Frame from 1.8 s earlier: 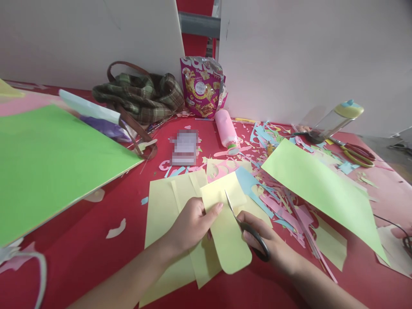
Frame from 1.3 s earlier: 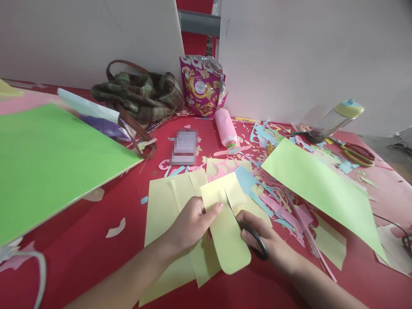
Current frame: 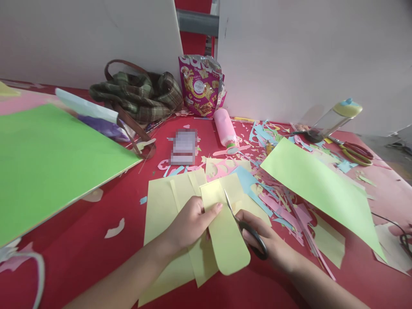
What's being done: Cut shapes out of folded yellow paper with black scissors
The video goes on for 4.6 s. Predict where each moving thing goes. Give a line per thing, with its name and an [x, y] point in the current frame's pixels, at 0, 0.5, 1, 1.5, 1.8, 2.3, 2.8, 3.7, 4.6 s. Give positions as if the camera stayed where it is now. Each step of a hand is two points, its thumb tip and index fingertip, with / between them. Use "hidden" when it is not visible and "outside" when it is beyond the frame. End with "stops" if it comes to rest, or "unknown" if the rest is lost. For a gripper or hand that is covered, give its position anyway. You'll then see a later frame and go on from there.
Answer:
left hand: [224, 206]/[225, 224] [224, 206]/[226, 224] [225, 205]/[225, 226] [225, 205]/[226, 224] [225, 206]/[227, 224] [225, 206]/[227, 224] [226, 206]/[228, 222] [228, 209]/[228, 224] [230, 212]/[231, 224]

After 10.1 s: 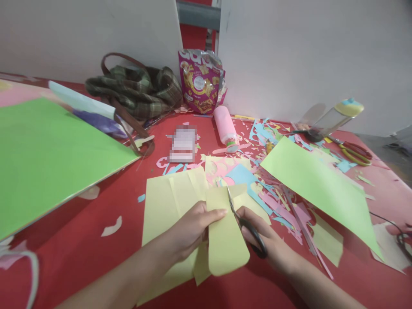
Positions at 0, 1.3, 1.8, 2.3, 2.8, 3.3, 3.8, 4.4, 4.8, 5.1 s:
black-handled scissors: [243, 223] [233, 214] [231, 213] [232, 215] [231, 213] [230, 213] [244, 198] [253, 202] [242, 214] [244, 210]
folded yellow paper strip: [226, 231] hidden [217, 217] [218, 218] [216, 217] [216, 217] [214, 221] [220, 252] [218, 256] [203, 248]
right hand: [240, 227]/[237, 229] [230, 215]/[230, 223] [226, 214]/[228, 220] [222, 219]/[228, 224] [223, 219]/[232, 219] [223, 216]/[234, 215] [244, 197]/[249, 202] [239, 213]/[255, 200] [231, 228]/[248, 216] [234, 220]/[248, 210]

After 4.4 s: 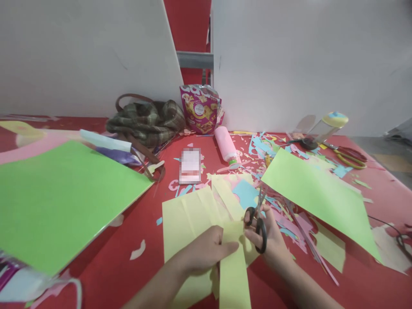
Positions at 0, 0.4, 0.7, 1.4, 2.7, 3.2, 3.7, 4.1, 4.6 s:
black-handled scissors: [257, 220] [248, 229] [250, 226] [259, 205] [232, 203] [231, 205] stops
folded yellow paper strip: [233, 266] [232, 270] [218, 263] [225, 213] [208, 184] [212, 185] stops
left hand: [239, 244]/[235, 257] [241, 253]/[225, 267] [233, 239]/[218, 247] [190, 204]/[197, 208] [209, 171]/[209, 179] [213, 172]/[214, 177] stops
right hand: [245, 231]/[258, 217] [240, 243]/[253, 231] [242, 236]/[253, 225] [248, 210]/[261, 208] [237, 209]/[233, 204] [238, 211]/[230, 207] [235, 210]/[230, 208] [233, 212]/[230, 208] [231, 210]/[230, 208]

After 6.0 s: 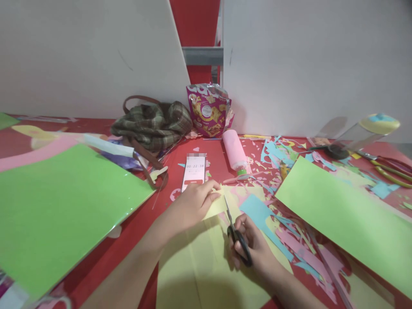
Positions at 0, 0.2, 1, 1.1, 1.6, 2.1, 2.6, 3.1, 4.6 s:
black-handled scissors: [235, 233] [237, 233] [237, 232] [237, 232] [237, 232] [246, 220] [247, 228] [255, 228] [273, 236]
folded yellow paper strip: [216, 207] [218, 209] [220, 215] [220, 215] [220, 215] [223, 214] [222, 232] [225, 236] [218, 262]
left hand: [219, 192]/[221, 194] [220, 194]/[224, 193] [222, 200]/[228, 190] [223, 200]/[228, 191] [224, 199]/[229, 189] [224, 199]/[227, 195] [226, 202]/[222, 207] [222, 225]/[224, 215] [185, 250]/[179, 268]
right hand: [237, 243]/[238, 233] [241, 246]/[238, 233] [240, 242]/[239, 233] [241, 241]/[239, 234] [237, 238]/[240, 234] [256, 232]/[245, 224] [235, 240]/[246, 224] [240, 238]/[255, 227] [263, 248]/[278, 236]

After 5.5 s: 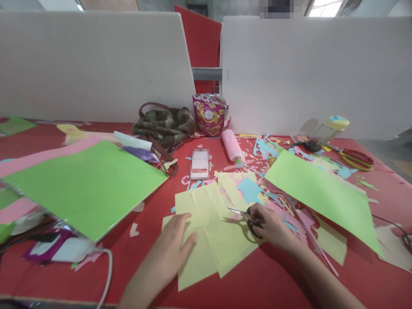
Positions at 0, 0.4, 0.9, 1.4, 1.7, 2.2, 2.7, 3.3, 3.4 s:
black-handled scissors: [248, 219] [246, 220] [247, 219] [247, 219] [247, 219] [269, 203] [275, 201] [269, 204] [269, 204]
yellow paper sheet with cutouts: [227, 232] [227, 232] [229, 231] [229, 232] [229, 231] [232, 208] [243, 198] [245, 205] [244, 205]
left hand: [193, 231]/[192, 218] [206, 237]/[200, 221] [205, 231]/[197, 218] [225, 254]/[220, 235] [226, 256]/[233, 247] [225, 224]/[234, 215] [261, 229]/[250, 205] [235, 202]/[238, 204] [236, 202]/[239, 207]
right hand: [258, 228]/[254, 220] [255, 228]/[252, 222] [255, 228]/[251, 222] [255, 228]/[252, 222] [256, 228]/[253, 223] [266, 207]/[274, 209] [267, 206]/[282, 209] [265, 209]/[279, 210] [265, 209]/[279, 211]

